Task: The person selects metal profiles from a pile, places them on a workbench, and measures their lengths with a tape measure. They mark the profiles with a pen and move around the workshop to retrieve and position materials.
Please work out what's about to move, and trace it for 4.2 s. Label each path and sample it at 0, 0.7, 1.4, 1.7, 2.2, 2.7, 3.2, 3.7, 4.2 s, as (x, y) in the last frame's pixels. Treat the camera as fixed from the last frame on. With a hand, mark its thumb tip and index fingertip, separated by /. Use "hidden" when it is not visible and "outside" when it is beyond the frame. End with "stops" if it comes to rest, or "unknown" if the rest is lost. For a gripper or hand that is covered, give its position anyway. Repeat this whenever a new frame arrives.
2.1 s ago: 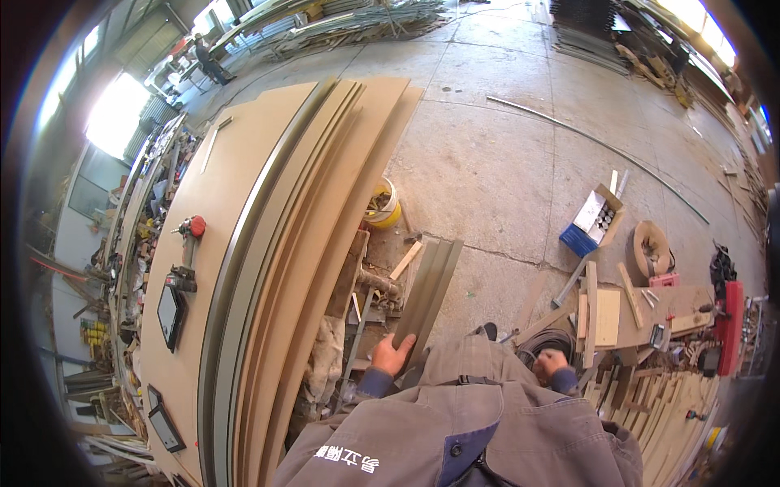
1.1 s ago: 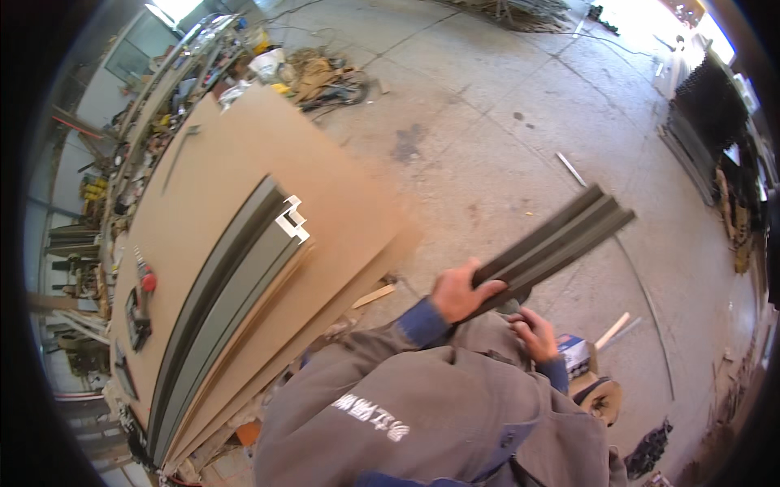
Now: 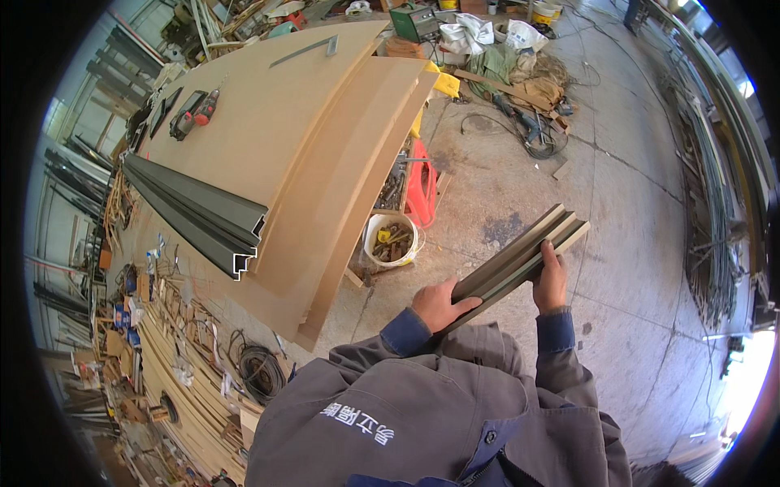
short grey-bronze metal profile: (478, 289) (428, 206) (392, 162) (391, 158) (389, 164) (394, 159) (408, 138) stops
left hand: (478, 301)/(456, 290) (410, 253)/(386, 251) (365, 227)/(346, 220) (359, 232)/(340, 224) (358, 225)/(337, 218) (373, 198)/(388, 208) (350, 190)/(365, 204) (348, 195)/(366, 204) (348, 202)/(365, 209)
right hand: (546, 244)/(532, 247) (481, 115)/(469, 124) (430, 100)/(420, 110) (431, 96)/(423, 106) (430, 97)/(421, 110) (427, 102)/(423, 116) (443, 93)/(438, 99) stops

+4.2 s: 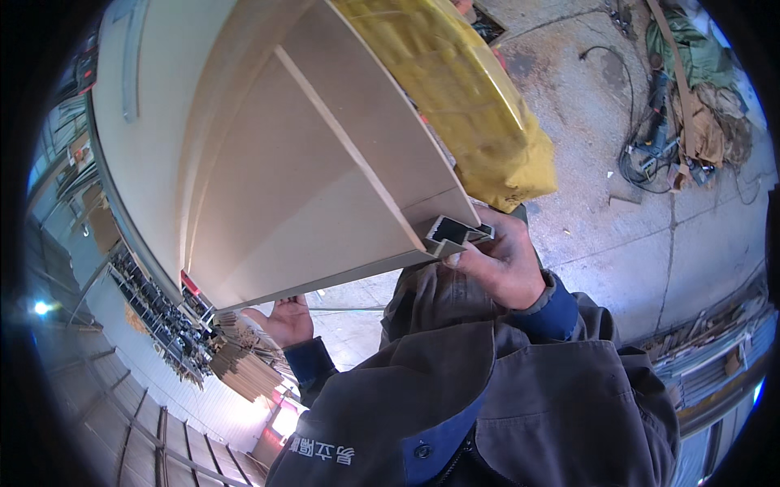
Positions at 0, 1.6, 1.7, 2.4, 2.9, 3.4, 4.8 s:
left hand: (241, 311)/(267, 283) (233, 298)/(257, 280) stops
right hand: (448, 253)/(435, 219) (461, 247)/(464, 213) (457, 248)/(462, 215) (457, 244)/(461, 210) (446, 246)/(442, 206) (444, 247)/(440, 211) (454, 244)/(444, 215)

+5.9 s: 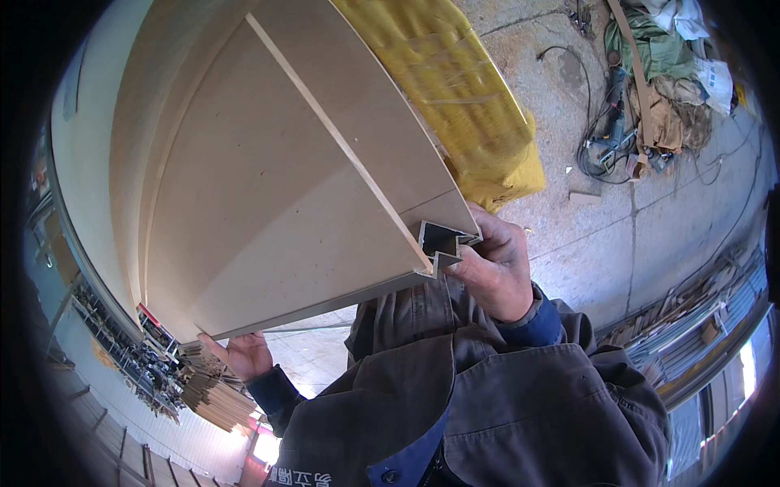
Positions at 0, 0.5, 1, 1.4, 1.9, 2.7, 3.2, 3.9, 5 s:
short grey-bronze metal profile: (295, 315) (296, 320) (295, 323) (295, 321) (295, 318) (295, 314) (293, 301) (292, 287) (248, 310)
left hand: (202, 340)/(211, 310) (201, 345)/(213, 312) (200, 340)/(210, 310) (199, 342)/(209, 310) (202, 342)/(211, 312) (202, 340)/(212, 309) (205, 333)/(225, 304) (206, 325)/(230, 293) (209, 314)/(226, 280)
right hand: (441, 255)/(430, 219) (442, 259)/(428, 228) (445, 259)/(431, 232) (441, 260)/(430, 225) (439, 263)/(427, 213) (440, 254)/(429, 215) (437, 243)/(430, 213) (449, 233)/(443, 184) (544, 149)/(530, 154)

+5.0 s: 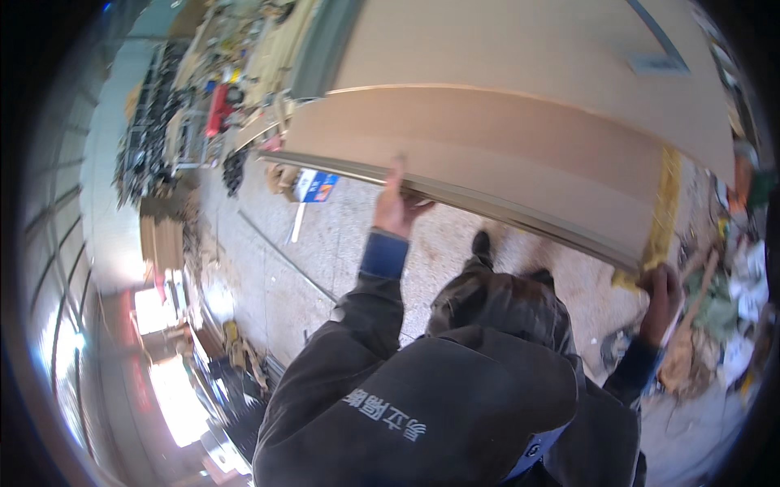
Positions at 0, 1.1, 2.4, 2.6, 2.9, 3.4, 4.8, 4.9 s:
short grey-bronze metal profile: (445, 196) (424, 187) (419, 178) (413, 186) (417, 190) (408, 140) (310, 116) (310, 116)
left hand: (394, 164)/(413, 165) (399, 169)/(433, 176) (377, 163)/(404, 162) (378, 174)/(407, 177) (334, 177)/(383, 174) (380, 135)/(398, 141) (139, 200)/(143, 198) (139, 188)/(141, 185)
right hand: (661, 266)/(651, 267) (525, 344)/(526, 342) (549, 307)/(549, 305) (555, 308)/(556, 307) (560, 307)/(561, 307) (553, 312)/(555, 313) (422, 224)/(430, 227) (411, 208)/(418, 211)

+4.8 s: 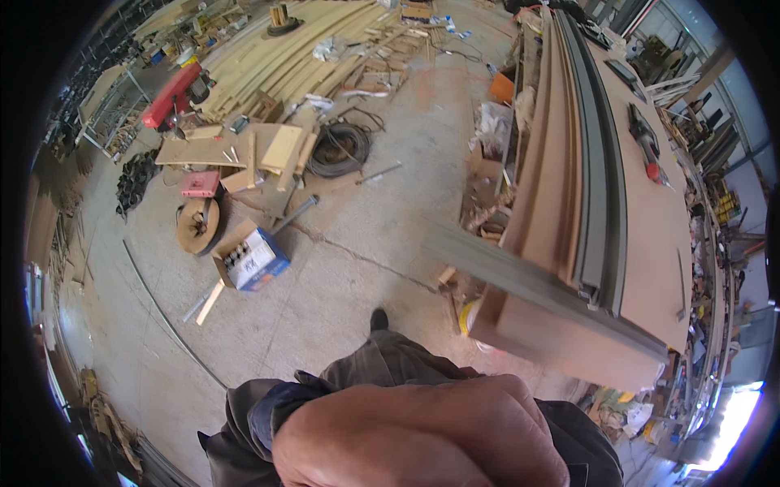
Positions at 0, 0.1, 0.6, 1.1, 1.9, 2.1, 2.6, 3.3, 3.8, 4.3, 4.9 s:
left hand: outside outside (202, 28)/(238, 13) (242, 55)/(269, 60) (330, 238)/(331, 233) (352, 248)/(355, 244) (326, 257)/(332, 253) (281, 275)/(289, 271) (294, 288)/(302, 284) (295, 278)/(301, 275) (325, 290)/(329, 291)
right hand: (449, 369)/(451, 370) (442, 353)/(442, 354) (415, 340)/(415, 343) (385, 335)/(387, 340) (322, 372)/(321, 373) (281, 360)/(281, 361) (279, 376)/(280, 376) (323, 407)/(325, 405) (315, 416)/(317, 413) (321, 418)/(322, 415) (339, 431)/(339, 429)

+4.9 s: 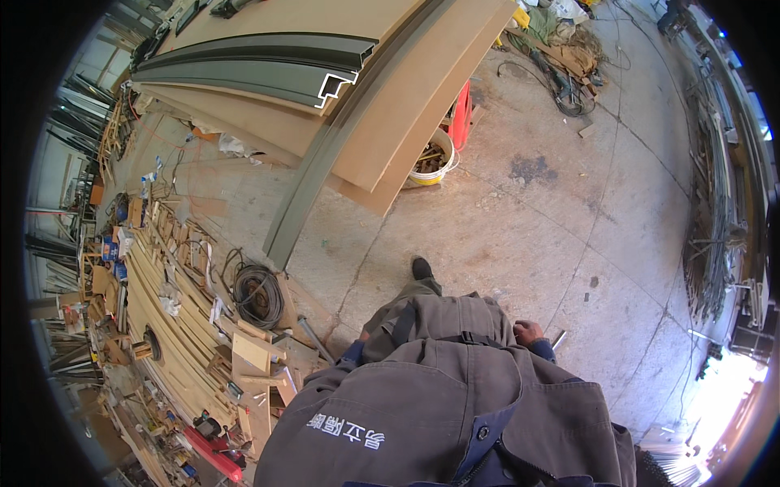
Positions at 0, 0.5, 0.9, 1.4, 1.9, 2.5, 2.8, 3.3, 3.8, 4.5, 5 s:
blue and red tape measure: hidden (324, 312) (414, 227) (467, 185) (478, 198) (442, 238) (457, 204) (445, 188) (441, 186) (394, 272) (384, 275)
left hand: (367, 328)/(370, 323) (328, 307)/(331, 301) (386, 217)/(406, 206) (474, 169)/(456, 174) (490, 198)/(473, 184) (441, 224)/(440, 238) (457, 176)/(457, 193) (438, 168)/(437, 183) (438, 158)/(435, 176) (388, 233)/(386, 250) (376, 239)/(375, 254)
right hand: (514, 330)/(513, 329) (511, 255)/(506, 255) (466, 190)/(457, 200) (484, 174)/(473, 184) (492, 182)/(482, 184) (534, 76)/(522, 80) (481, 117)/(479, 132) (486, 53)/(485, 70) (483, 54)/(482, 69) (471, 86)/(469, 99) (452, 110)/(450, 122)

